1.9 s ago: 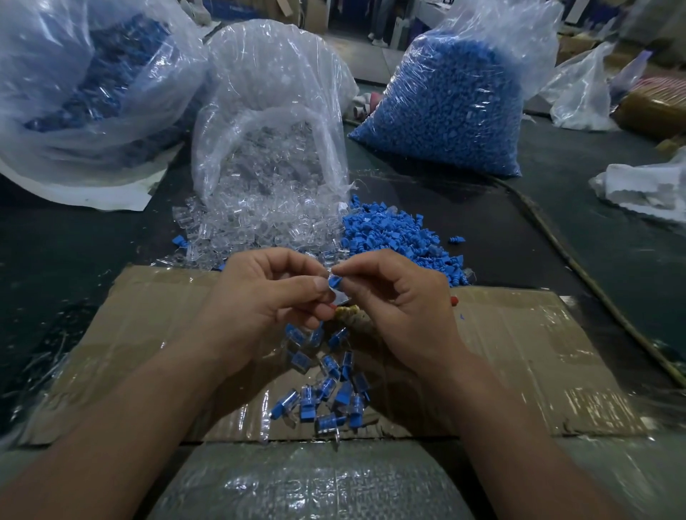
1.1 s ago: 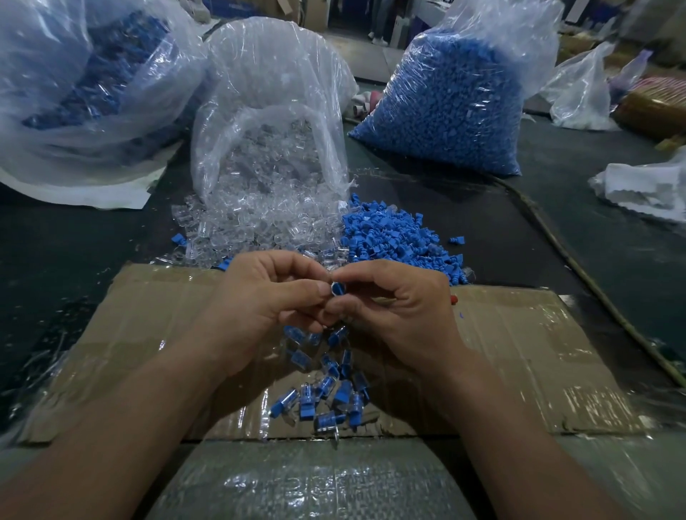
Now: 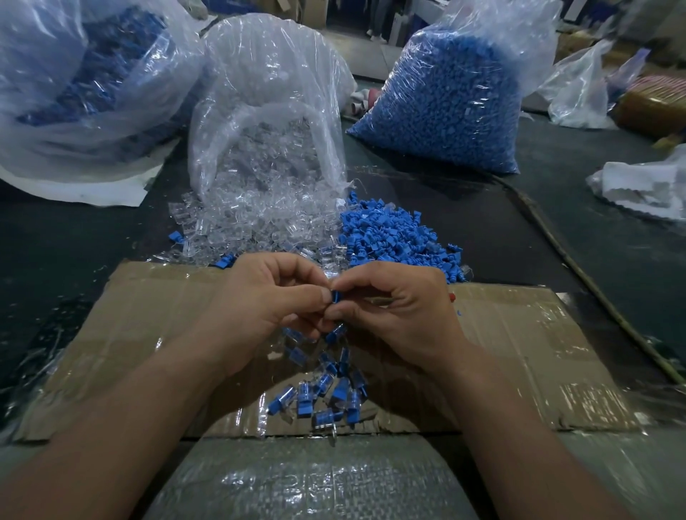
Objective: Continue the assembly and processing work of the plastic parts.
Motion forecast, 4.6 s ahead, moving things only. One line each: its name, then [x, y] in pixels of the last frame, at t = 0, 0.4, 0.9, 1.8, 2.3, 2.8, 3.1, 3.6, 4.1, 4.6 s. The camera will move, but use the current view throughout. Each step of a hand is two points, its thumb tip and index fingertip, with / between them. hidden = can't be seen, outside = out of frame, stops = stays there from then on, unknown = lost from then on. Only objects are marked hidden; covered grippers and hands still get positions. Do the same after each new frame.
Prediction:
pliers with taped yellow and red handles: [366, 308] [366, 308] [363, 312] [368, 261] [357, 273] [358, 278] [355, 279] [364, 290] [360, 313] [363, 319]
small blue and clear plastic part: [336, 296] [331, 289] [307, 259] [299, 251] [298, 251] [301, 258] [297, 257] [285, 241] [331, 353] hidden
left hand: [330, 302]/[330, 294] [326, 294]/[324, 289] [301, 268]/[301, 262] [292, 258]/[298, 253] [293, 254]/[297, 250] [294, 262]/[300, 258] [291, 261]/[296, 257] [282, 247]/[283, 241] [328, 359]/[327, 352] [270, 253]/[261, 231]
right hand: [326, 309]/[327, 280] [325, 304]/[326, 273] [369, 357]/[367, 279] [379, 292]/[381, 268] [361, 304]/[363, 278] [361, 307]/[361, 283] [357, 306]/[360, 291] [378, 317]/[362, 287] [353, 354]/[361, 301] [353, 368]/[356, 297]

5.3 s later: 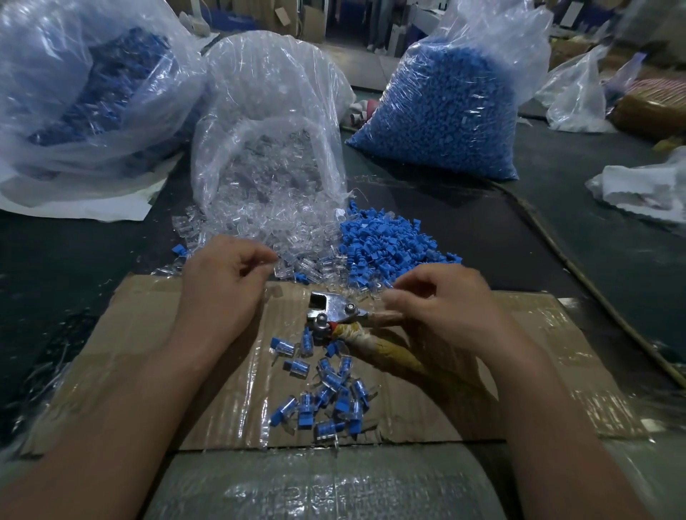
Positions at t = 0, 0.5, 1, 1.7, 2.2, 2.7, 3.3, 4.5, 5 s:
pliers with taped yellow and red handles: [370, 332] [370, 332] [370, 332] [370, 332] [370, 332] [370, 332] [370, 332] [361, 329] [370, 280]
small blue plastic insert: hidden hidden hidden [370, 266] [334, 290] [329, 293] [332, 295] [310, 280] [296, 268]
small clear plastic housing: [272, 268] [287, 279] [290, 273] [312, 281] [327, 290] [326, 295] [328, 298] [307, 286] [292, 275]
left hand: [268, 259]/[276, 251] [288, 276]/[290, 277] [290, 282]/[300, 260] [307, 283]/[307, 277] [323, 297]/[327, 287] [324, 299]/[323, 290] [323, 310]/[329, 298] [304, 290]/[306, 282] [290, 276]/[294, 271]
right hand: [372, 293]/[385, 293] [425, 257]/[427, 264] [402, 286]/[406, 278] [356, 278]/[360, 258] [322, 300]/[319, 271] [323, 310]/[316, 273] [329, 306]/[323, 275] [365, 361]/[361, 305] [384, 304]/[385, 290]

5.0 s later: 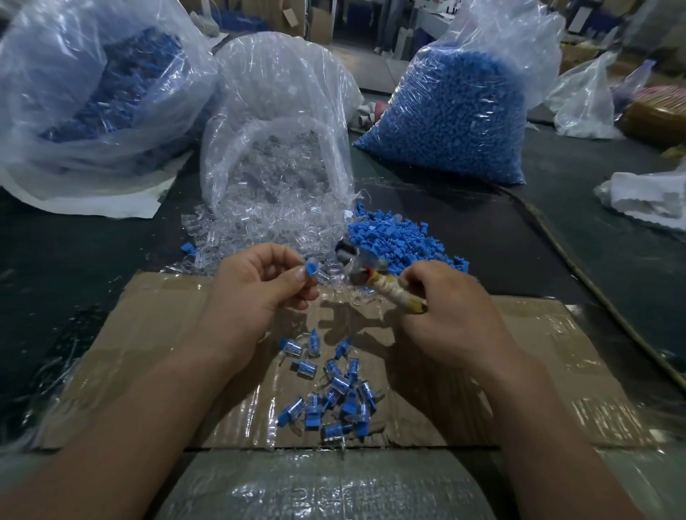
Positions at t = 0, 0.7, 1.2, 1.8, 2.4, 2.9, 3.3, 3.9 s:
pliers with taped yellow and red handles: [384, 281] [370, 288] [369, 293] [370, 294] [369, 323] [371, 329] [368, 327] [377, 341]
small blue plastic insert: [311, 268] [313, 266] [312, 272] [310, 268] [343, 370] hidden hidden hidden
small clear plastic housing: hidden hidden hidden hidden hidden hidden [274, 266] [305, 278]
left hand: [304, 276]/[308, 271] [308, 271]/[315, 266] [306, 275]/[314, 272] [302, 270]/[308, 267] [336, 369]/[341, 359] [264, 263]/[267, 235] [262, 269]/[268, 248] [304, 276]/[312, 275]
right hand: [396, 305]/[397, 291] [374, 319]/[374, 292] [360, 322]/[360, 301] [367, 319]/[364, 298] [357, 363]/[361, 314] [354, 365]/[359, 296] [359, 333]/[362, 299] [426, 268]/[429, 244]

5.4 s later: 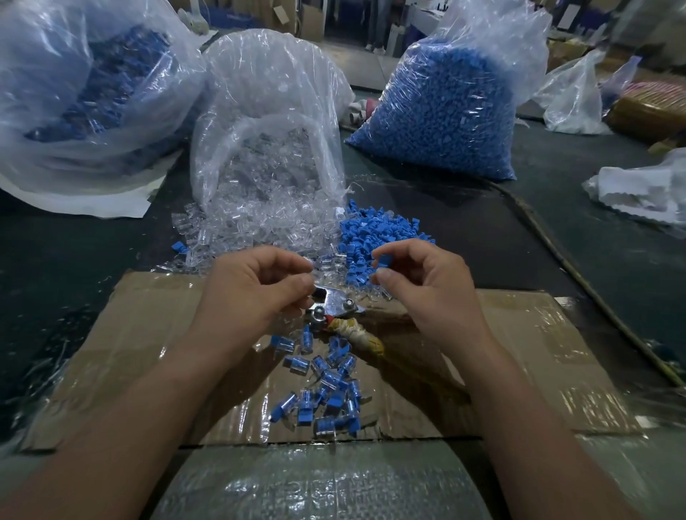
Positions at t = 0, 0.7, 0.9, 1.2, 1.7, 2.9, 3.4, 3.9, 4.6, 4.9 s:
pliers with taped yellow and red handles: [368, 331] [368, 331] [368, 331] [368, 331] [368, 331] [368, 331] [364, 313] [366, 270] [360, 287] [358, 289]
small blue plastic insert: [383, 262] [338, 288] [337, 293] [330, 297] [332, 293] [322, 281] [312, 273] [303, 259] [304, 264] [302, 265]
small clear plastic housing: [313, 270] [330, 288] [331, 295] [327, 299] [327, 297] [319, 288] [309, 279] [300, 266] hidden hidden
left hand: [313, 281]/[314, 269] [330, 299]/[333, 283] [333, 305]/[331, 290] [324, 302]/[325, 296] [326, 309]/[333, 296] [317, 293]/[324, 284] [308, 284]/[311, 276] [298, 265]/[303, 260] stops
right hand: [369, 272]/[369, 253] [326, 300]/[324, 278] [325, 307]/[324, 282] [322, 312]/[318, 283] [323, 303]/[320, 270] [371, 335]/[377, 298] [363, 332]/[374, 315] [377, 305]/[376, 280] [362, 319]/[363, 298] [359, 318]/[355, 299]

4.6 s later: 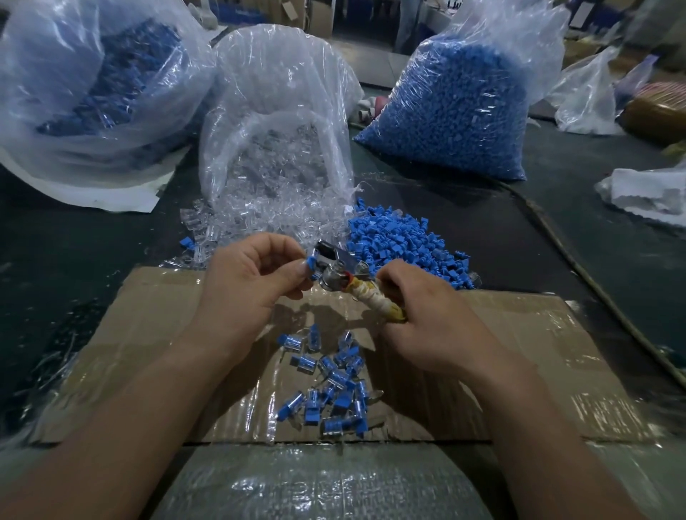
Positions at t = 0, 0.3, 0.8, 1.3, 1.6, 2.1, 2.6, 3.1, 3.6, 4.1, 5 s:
pliers with taped yellow and red handles: [368, 287] [365, 290] [367, 293] [367, 319] [368, 324] [378, 332] stops
small blue plastic insert: [311, 263] [309, 264] [301, 253] [348, 369] hidden hidden hidden hidden hidden hidden hidden
small clear plastic housing: hidden hidden hidden hidden hidden hidden [281, 259] [298, 252] [311, 263] [310, 262] [333, 286]
left hand: [307, 267]/[312, 260] [304, 267]/[310, 261] [298, 257]/[300, 248] [354, 368]/[354, 358] [319, 282]/[318, 279] [314, 273]/[292, 256] [282, 258]/[278, 253] [300, 262]/[304, 247] [304, 271]/[313, 257] [309, 272]/[311, 270] [335, 293]/[338, 282]
right hand: [369, 320]/[370, 298] [365, 318]/[362, 299] [372, 320]/[363, 290] [353, 358]/[359, 306] [354, 368]/[355, 295] [373, 301]/[380, 276] [388, 284]/[392, 271] [432, 255]/[435, 261] [417, 281]/[413, 277] [416, 271]/[411, 266] [332, 287]/[340, 289]

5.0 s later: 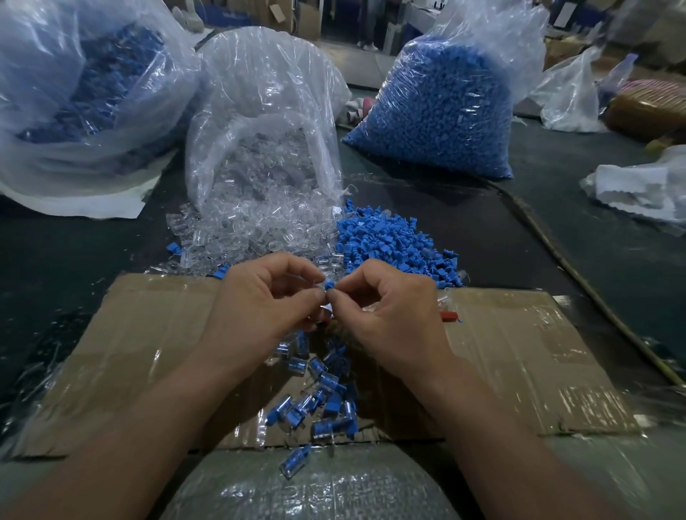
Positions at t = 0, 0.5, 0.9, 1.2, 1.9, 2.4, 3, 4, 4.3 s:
pliers with taped yellow and red handles: [362, 332] [362, 332] [362, 332] [362, 332] [362, 332] [360, 327] [370, 284] [358, 287] [353, 286]
small blue plastic insert: [329, 285] [326, 287] [328, 293] [332, 295] [324, 291] [310, 273] [294, 258] [301, 264] [298, 263]
small clear plastic housing: [323, 287] [322, 288] [323, 295] [326, 297] [320, 296] [306, 279] [290, 265] hidden hidden
left hand: [325, 295]/[327, 284] [322, 287]/[323, 286] [319, 297]/[320, 290] [319, 300]/[324, 293] [320, 298]/[320, 293] [303, 282]/[304, 277] [292, 267]/[294, 260] stops
right hand: [321, 289]/[330, 291] [316, 297]/[326, 292] [324, 305]/[319, 271] [329, 305]/[325, 277] [334, 304]/[333, 272] [362, 380]/[360, 300] [383, 302]/[384, 292] [357, 315]/[355, 296] [349, 315]/[348, 294]

